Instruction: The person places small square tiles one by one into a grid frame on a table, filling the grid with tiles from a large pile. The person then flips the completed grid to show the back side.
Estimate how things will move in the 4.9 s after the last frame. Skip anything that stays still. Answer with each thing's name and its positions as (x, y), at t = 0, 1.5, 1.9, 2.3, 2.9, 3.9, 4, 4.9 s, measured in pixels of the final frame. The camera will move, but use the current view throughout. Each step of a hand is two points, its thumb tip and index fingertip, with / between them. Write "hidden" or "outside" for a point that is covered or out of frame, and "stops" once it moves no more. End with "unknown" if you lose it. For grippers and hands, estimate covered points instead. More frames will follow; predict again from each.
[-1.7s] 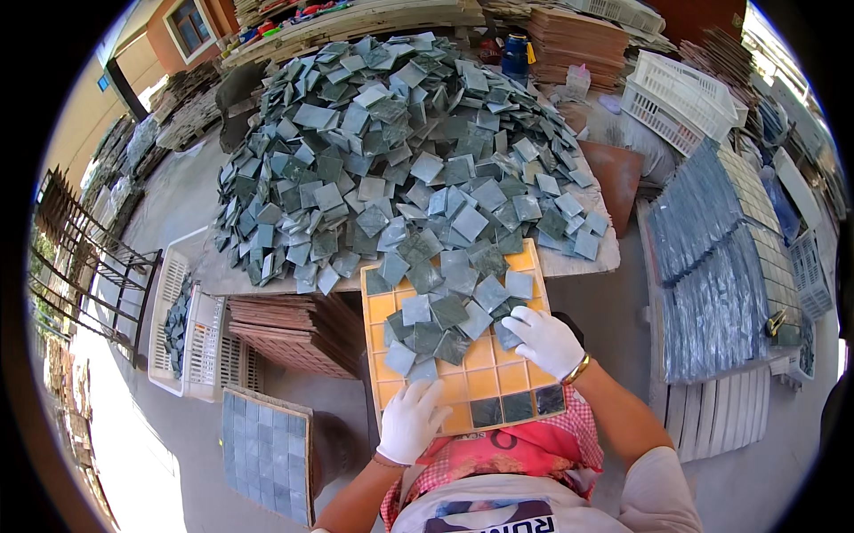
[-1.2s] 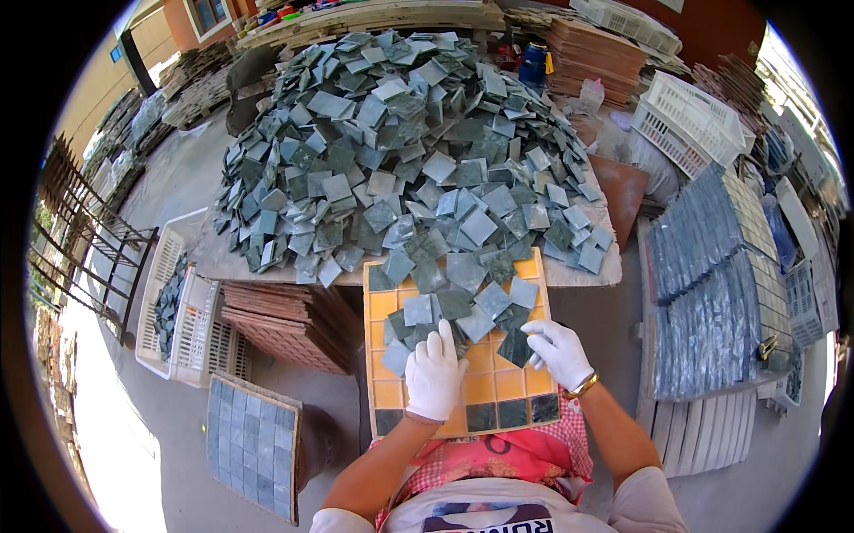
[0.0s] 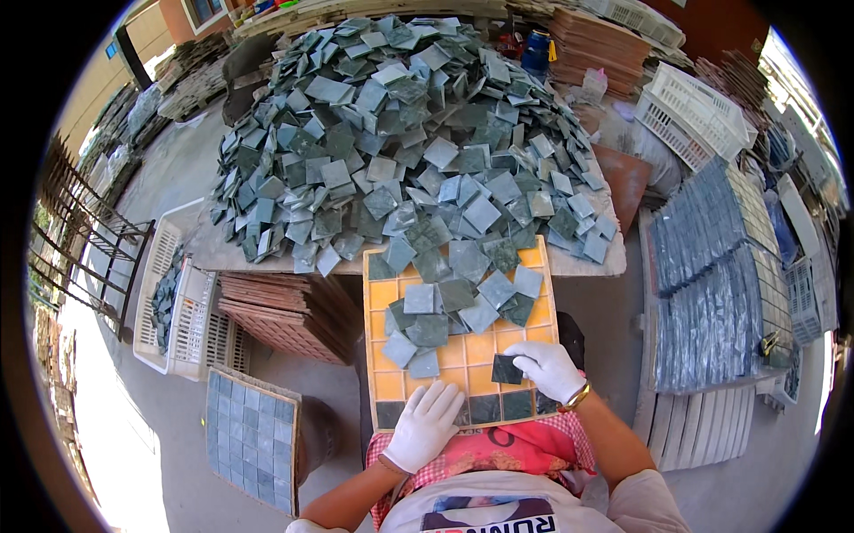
green square tile: (516, 309) (516, 309) (516, 308) (540, 343) (544, 372) stops
gray-green square tile: (456, 294) (456, 294) (452, 292) (480, 316) (468, 384) (478, 383) stops
blue-gray square tile: (496, 289) (496, 289) (496, 289) (496, 289) (496, 289) (546, 326) (547, 329) (538, 342)
left hand: (454, 431)/(459, 397) (508, 434)/(526, 410) (480, 334)/(478, 306) (481, 336)/(475, 307) (470, 377)/(474, 373) (468, 341)/(466, 299) (468, 340)/(466, 298) (478, 407)/(473, 374)
right hand: (515, 361)/(507, 355) (527, 353)/(532, 329) (514, 329)/(527, 301) (540, 360)/(544, 334) (545, 381)/(547, 357) (552, 320)/(542, 310) (551, 322)/(542, 314) (507, 323)/(498, 295)

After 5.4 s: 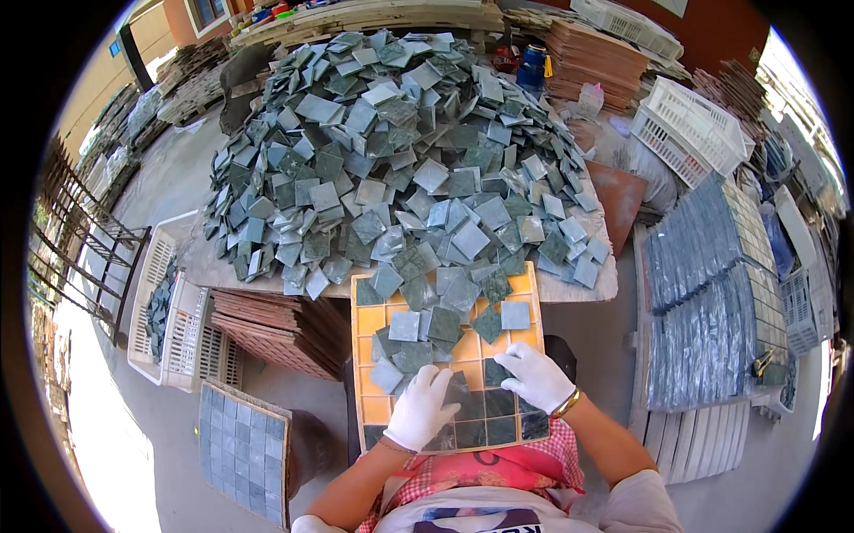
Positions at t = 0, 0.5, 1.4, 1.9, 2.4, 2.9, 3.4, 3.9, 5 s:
light blue square tile: (386, 374) (386, 374) (386, 374) (386, 374) (386, 374) (386, 374) (386, 374) (379, 371) (363, 414)
left hand: (456, 407)/(451, 374) (466, 396)/(467, 371) (485, 429)/(478, 393) (431, 376)/(418, 345) (410, 434)/(407, 404) (420, 430)/(415, 412) (418, 426)/(415, 412) (392, 383)/(370, 354) (375, 429)/(355, 401)
right hand: (504, 386)/(499, 359) (543, 424)/(548, 417) (492, 365)/(496, 357) (466, 375)/(465, 339) (458, 422)/(448, 393) (442, 409)/(439, 376) (427, 386)/(422, 349) (431, 388)/(426, 381) (405, 417)/(402, 388)

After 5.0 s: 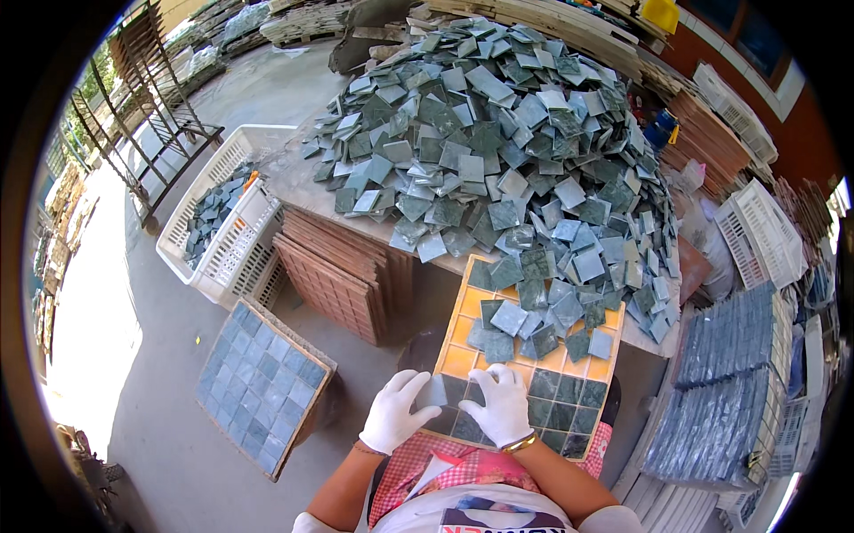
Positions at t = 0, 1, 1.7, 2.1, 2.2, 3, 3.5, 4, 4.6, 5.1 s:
gray-green square tile: (499, 348) (493, 353) (486, 368) stops
blue-gray square tile: hidden (479, 337) (479, 337) (479, 337) (479, 337) (479, 337) (474, 336) (452, 336) (459, 331) (463, 335)
blue-green square tile: (508, 317) (508, 317) (508, 317) (508, 317) (508, 317) (508, 317) (508, 317) (508, 317) (509, 339) (499, 341)
left hand: (435, 410)/(425, 376) (447, 357)/(461, 346) (446, 367)/(452, 347) (464, 394)/(472, 365) (477, 397)/(484, 360) (465, 385)/(466, 353) (481, 344)/(464, 302) (443, 327)/(451, 319) (450, 350)/(456, 318) (450, 350)/(468, 327)
right hand: (463, 406)/(474, 377) (490, 370)/(495, 338) (491, 364)/(492, 349) (515, 357)/(517, 331) (533, 351)/(552, 318) (506, 398)/(521, 365) (518, 351)/(542, 331) (483, 366)/(479, 355) (512, 332)/(504, 317) (506, 336)/(500, 321)

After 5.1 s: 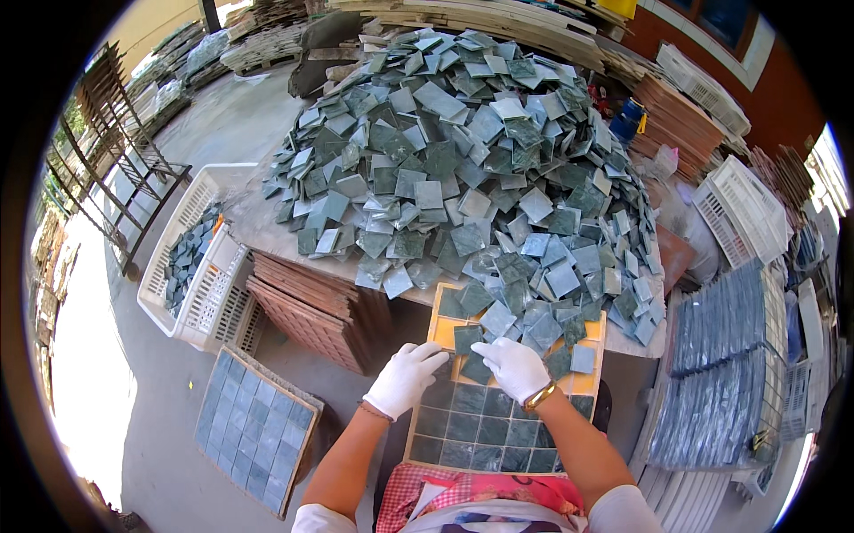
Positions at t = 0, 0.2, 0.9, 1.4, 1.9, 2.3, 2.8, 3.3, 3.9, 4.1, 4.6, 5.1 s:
left hand: (430, 380)/(445, 357) (430, 382)/(447, 358) (448, 382)/(443, 344) (446, 385)/(450, 355) (463, 379)/(460, 342) stops
right hand: (485, 360)/(477, 346) (495, 366)/(485, 361) (463, 362)/(460, 332) (521, 335)/(524, 319) (544, 246)/(549, 224) (478, 239)/(478, 224) (540, 251)/(540, 236) (482, 179)/(484, 183) (530, 282)/(531, 265) (539, 303)/(541, 296) (565, 286)/(572, 268) (510, 260)/(512, 243)

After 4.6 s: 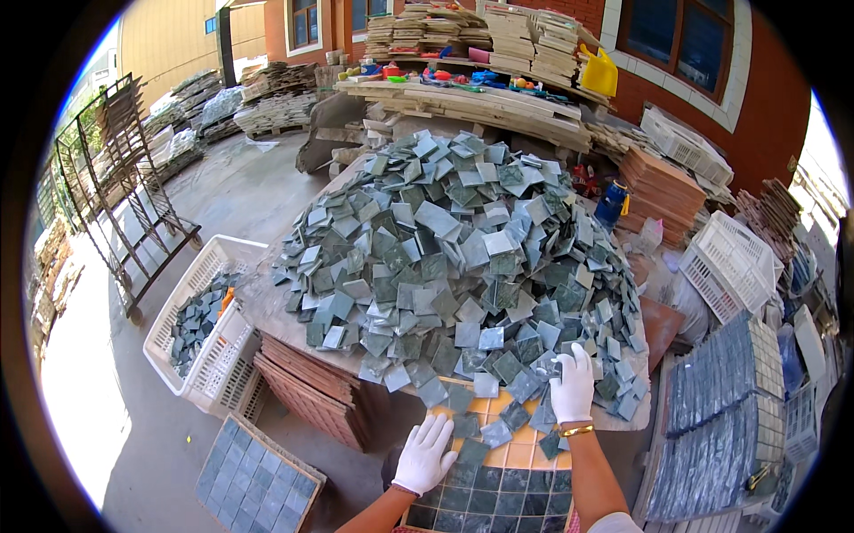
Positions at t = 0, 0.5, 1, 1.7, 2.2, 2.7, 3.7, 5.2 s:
right hand: (551, 375)/(556, 360) (500, 354)/(502, 339) (516, 342)/(521, 329) (550, 311)/(549, 298) (493, 325)/(496, 325) (499, 330)/(503, 331) (517, 435)/(526, 405) (490, 458)/(495, 446)

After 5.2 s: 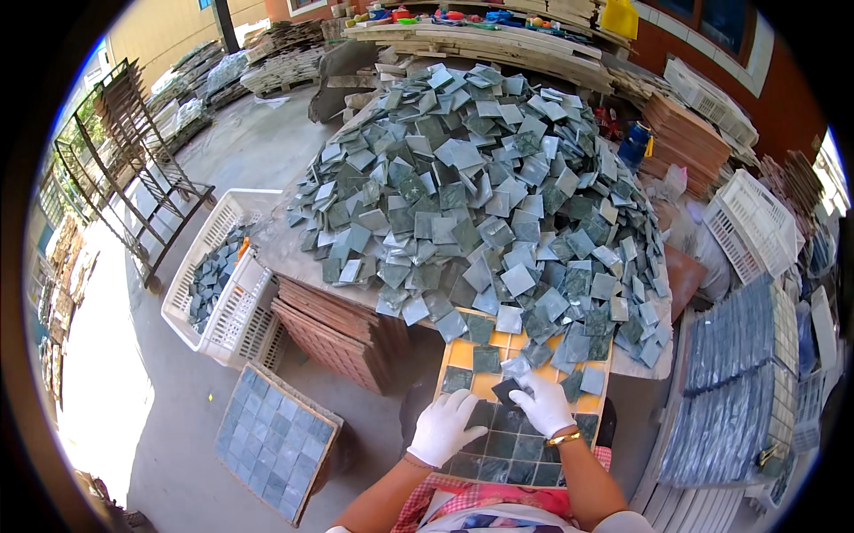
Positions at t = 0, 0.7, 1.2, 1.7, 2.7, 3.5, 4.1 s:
left hand: (482, 432)/(473, 402) (224, 303)/(226, 297) (479, 389)/(465, 356) (473, 390)/(460, 358) (468, 388)/(458, 356) (469, 388)/(458, 358) (477, 385)/(466, 355)
right hand: (508, 399)/(513, 387) (529, 350)/(533, 330) (495, 284)/(520, 259) (473, 276)/(475, 272) (587, 251)/(604, 230) (552, 287)/(551, 283) (579, 263)/(581, 265)

